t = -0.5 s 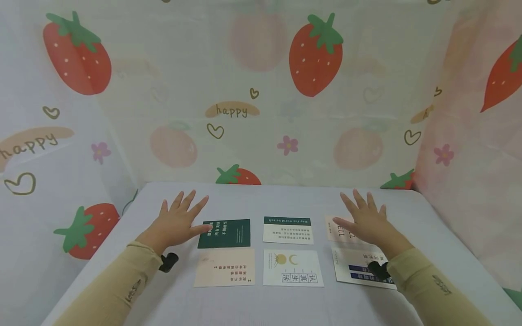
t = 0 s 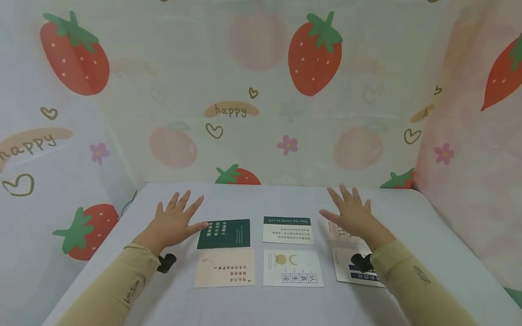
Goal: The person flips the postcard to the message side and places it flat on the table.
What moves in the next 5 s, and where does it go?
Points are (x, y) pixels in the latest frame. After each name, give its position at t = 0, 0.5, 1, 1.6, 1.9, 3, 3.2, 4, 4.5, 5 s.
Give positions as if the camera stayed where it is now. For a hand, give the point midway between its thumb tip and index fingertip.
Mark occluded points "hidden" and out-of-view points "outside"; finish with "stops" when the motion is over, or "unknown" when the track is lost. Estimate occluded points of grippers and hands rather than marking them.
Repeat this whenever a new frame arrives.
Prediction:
left hand: (206, 207) (204, 206) (201, 199) (197, 199) (195, 203) (196, 211) (196, 213) (200, 216) (202, 219) (201, 222)
right hand: (317, 196) (302, 196) unknown

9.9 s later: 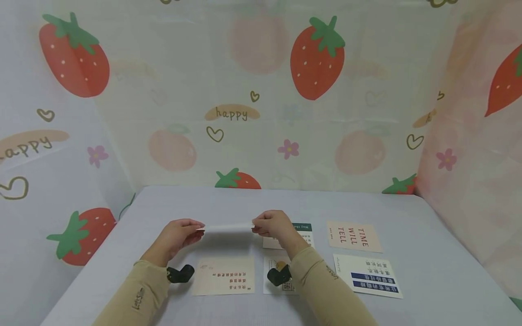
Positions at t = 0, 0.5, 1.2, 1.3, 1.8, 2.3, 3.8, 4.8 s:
right hand: (251, 218) (252, 220) (253, 219) (252, 219) (251, 221) (250, 225) (249, 230) (262, 221)

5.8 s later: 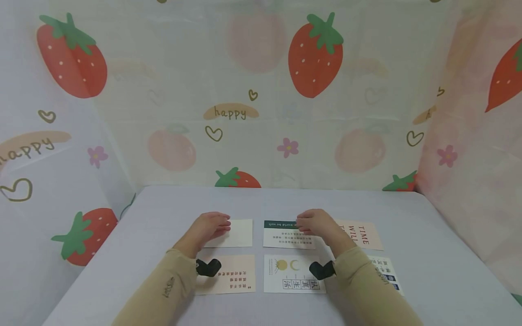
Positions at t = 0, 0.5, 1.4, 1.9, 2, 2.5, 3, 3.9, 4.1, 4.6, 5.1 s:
left hand: (228, 214) (241, 215) (255, 220) (256, 220) (257, 221) (258, 221) stops
right hand: (291, 215) (300, 216) (310, 221) (310, 222) (309, 222) (308, 221) (308, 222) (307, 222) stops

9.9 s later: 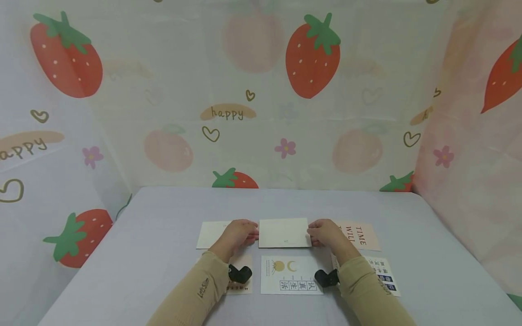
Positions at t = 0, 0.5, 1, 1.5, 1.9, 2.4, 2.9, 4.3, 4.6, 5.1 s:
left hand: (255, 222) (252, 219) (252, 219) (256, 218) (262, 218) (275, 219) (289, 220) (314, 225) stops
right hand: (302, 225) (302, 227) (301, 227) (303, 223) (309, 218) (322, 216) (335, 216) (360, 223) stops

